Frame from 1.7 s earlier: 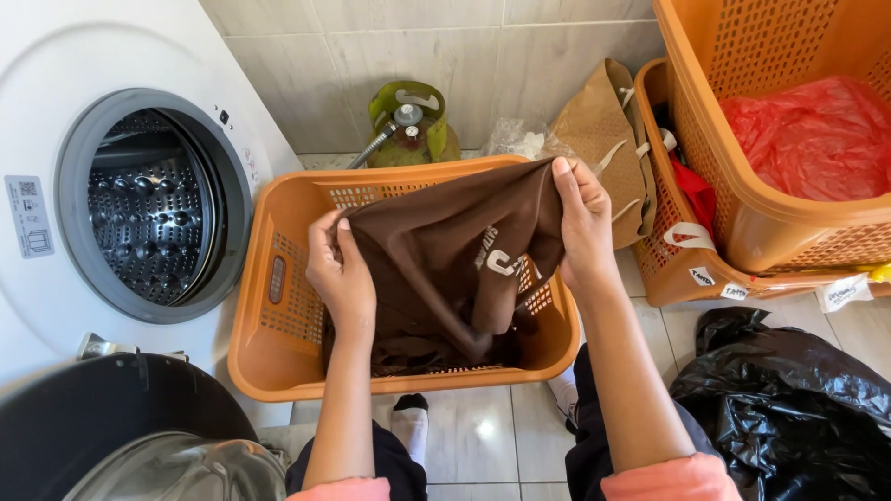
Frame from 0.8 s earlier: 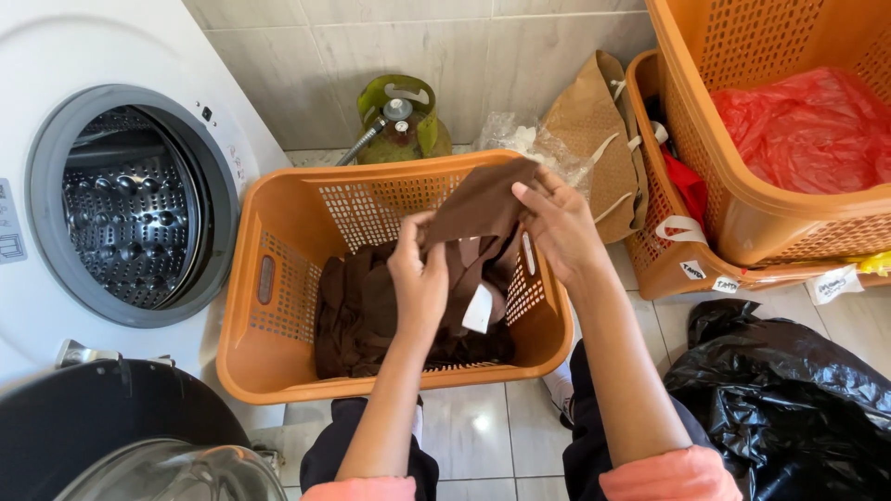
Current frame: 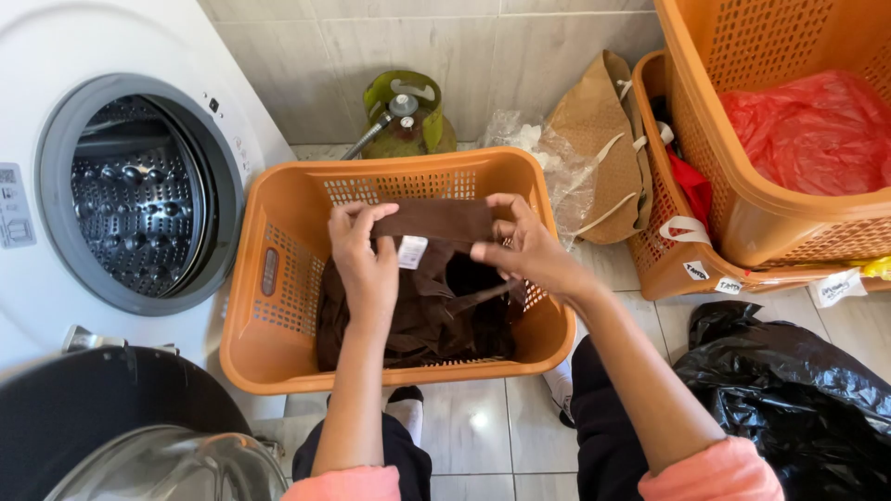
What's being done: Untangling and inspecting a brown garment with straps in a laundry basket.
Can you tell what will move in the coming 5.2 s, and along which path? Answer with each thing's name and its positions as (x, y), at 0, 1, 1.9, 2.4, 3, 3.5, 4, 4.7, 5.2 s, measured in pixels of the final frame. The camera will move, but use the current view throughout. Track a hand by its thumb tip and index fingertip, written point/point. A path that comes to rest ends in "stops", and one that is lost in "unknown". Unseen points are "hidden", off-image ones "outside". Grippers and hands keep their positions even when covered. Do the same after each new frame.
brown apron with buckled strap: (439, 271) (436, 280) (440, 279) (435, 284) (433, 284) (434, 287) (438, 292) (443, 291) (448, 293)
left hand: (384, 240)/(399, 214) (496, 299)/(486, 244) (502, 297)/(510, 276) (504, 303)/(495, 268) (499, 274)/(510, 270) (520, 269)/(538, 271) (484, 248)/(501, 237) (430, 236)/(437, 201) (430, 249)/(429, 210)
right hand: (486, 248)/(488, 205) (523, 191)/(505, 170) (553, 173)/(552, 154) (564, 163)/(566, 127) (543, 176)/(549, 127) (526, 182)/(543, 129) (559, 181)/(579, 161) (463, 258)/(443, 232) (462, 261)/(457, 236)

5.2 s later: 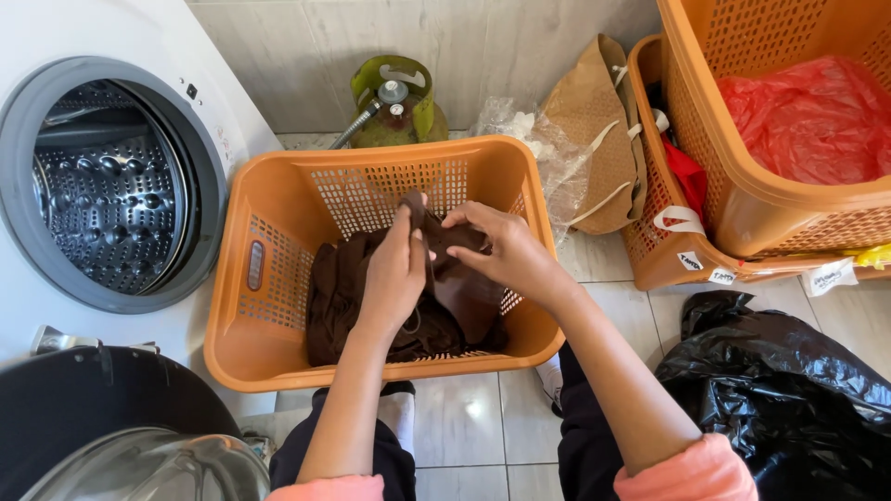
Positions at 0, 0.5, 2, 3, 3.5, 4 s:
left hand: (420, 240)/(419, 200) (449, 228)/(456, 229) (423, 220)/(428, 223) (446, 241)/(442, 232) (443, 234)/(446, 231) (441, 232)/(426, 206)
right hand: (453, 253)/(448, 227) (462, 229)/(438, 200) (449, 230)/(450, 213) (460, 233)/(461, 221) (459, 237)/(457, 224) (458, 230)/(464, 217)

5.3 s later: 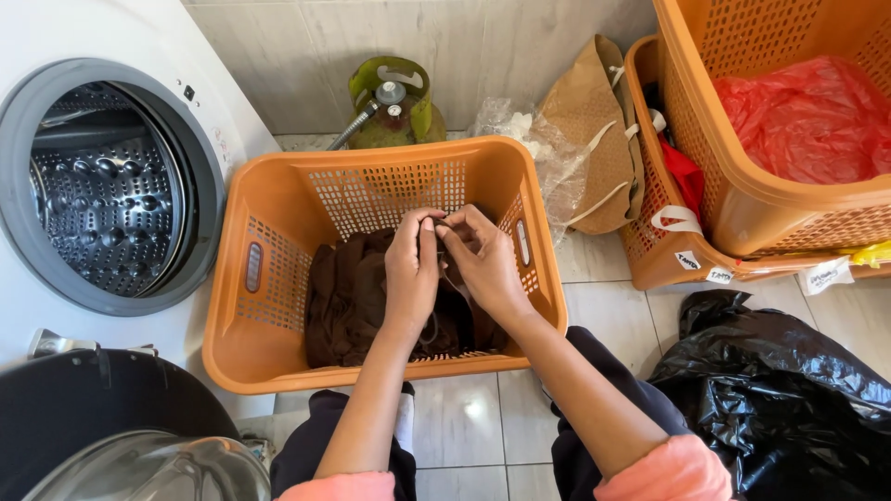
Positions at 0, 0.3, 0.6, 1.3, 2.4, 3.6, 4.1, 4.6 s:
brown apron with buckled strap: (443, 289) (441, 291) (445, 292) (446, 292) (434, 279) (424, 285) (431, 288) (447, 292)
left hand: (427, 225)/(444, 218) (433, 228)/(451, 243) (475, 262)/(451, 218) (467, 261)/(461, 241) (510, 279)/(513, 272) (503, 284)/(474, 251) (418, 227)/(424, 221) (457, 256)/(447, 259)
right hand: (440, 232)/(437, 232) (456, 220)/(458, 220) (461, 218)/(459, 224) (485, 211)/(488, 239) (533, 187)/(528, 206) (517, 176)/(508, 198) (439, 258)/(440, 214) (448, 228)/(458, 188)

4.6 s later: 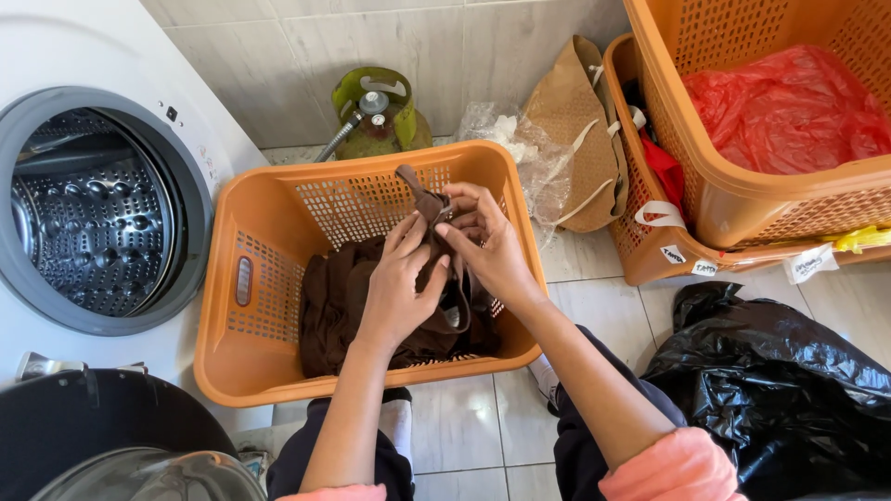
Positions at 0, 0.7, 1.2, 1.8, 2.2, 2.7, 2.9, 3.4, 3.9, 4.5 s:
brown apron with buckled strap: (437, 295) (428, 289) (421, 294) (421, 297) (424, 296) (423, 291) (425, 295) (416, 287) (417, 283) (436, 282)
left hand: (445, 258)/(436, 262) (428, 238)/(409, 205) (403, 240)/(406, 224) (395, 237)/(390, 244) (421, 247)/(407, 257) (406, 243)/(409, 226) (413, 243)/(415, 230) (393, 234)/(403, 222) (482, 306)/(467, 264) (443, 242)/(450, 223)
right hand: (435, 231)/(444, 191) (425, 245)/(431, 206) (427, 259)/(421, 233) (415, 270)/(410, 237) (432, 246)/(431, 243) (429, 245)/(422, 239) (431, 246)/(427, 244) (434, 240)/(428, 235) (500, 177)/(490, 179) (471, 201)/(462, 200)

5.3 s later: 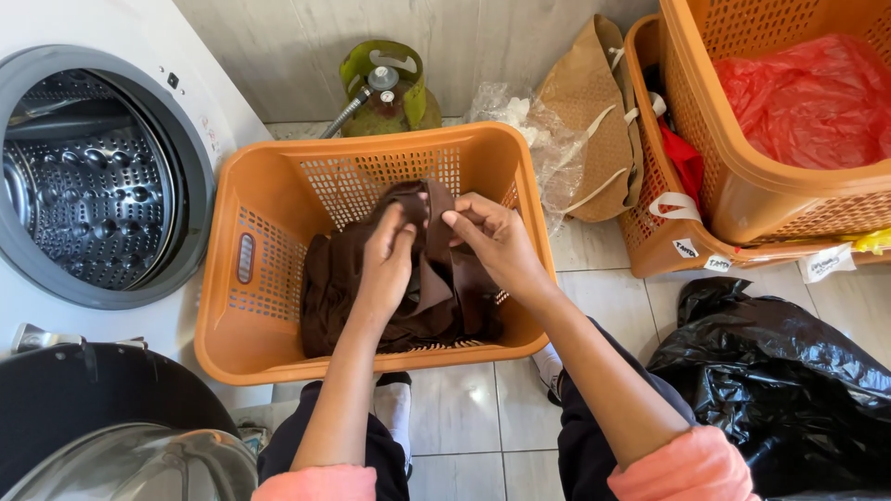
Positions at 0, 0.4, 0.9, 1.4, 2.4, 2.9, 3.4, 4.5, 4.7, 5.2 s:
brown apron with buckled strap: (429, 271) (439, 278) (439, 287) (432, 287) (425, 281) (423, 283) (433, 287) stops
left hand: (408, 226)/(421, 204) (461, 252)/(465, 224) (463, 265)/(472, 232) (446, 250)/(462, 222) (389, 245)/(415, 222) (384, 222)/(378, 182) (450, 234)/(434, 281) (415, 235)/(433, 228) (414, 226)/(427, 231) (460, 251)/(459, 240)
right hand: (448, 217)/(439, 216) (458, 193)/(455, 196) (460, 200)/(459, 203) (470, 202)/(459, 193) (511, 222)/(480, 200) (465, 245)/(450, 227) (449, 209)/(445, 156) (438, 266)/(411, 246) (440, 252)/(421, 238) (459, 236)/(453, 221)

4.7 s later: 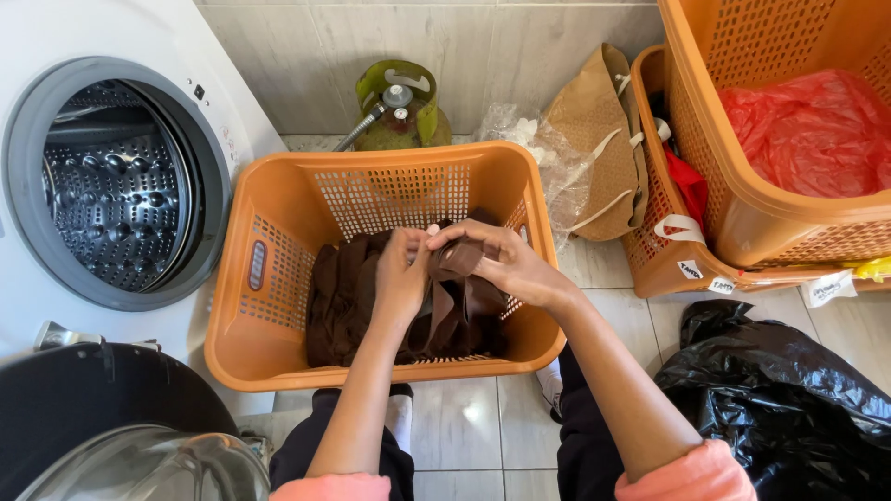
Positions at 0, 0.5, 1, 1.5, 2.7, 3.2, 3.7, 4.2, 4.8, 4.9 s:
left hand: (423, 238)/(435, 243) (469, 263)/(467, 253) (448, 249)/(451, 243) (440, 252)/(443, 239) (448, 246)/(448, 228) (442, 240)/(433, 234) (433, 241)/(421, 231) (436, 236)/(421, 220) (419, 237)/(400, 217) (421, 235)/(403, 217)
right hand: (451, 263)/(433, 249) (468, 249)/(462, 235) (467, 251)/(458, 232) (462, 251)/(457, 228) (468, 246)/(459, 231) (464, 245)/(466, 228) (463, 249)/(464, 238) (465, 236)/(466, 225) (451, 259)/(434, 232) (446, 261)/(442, 233)

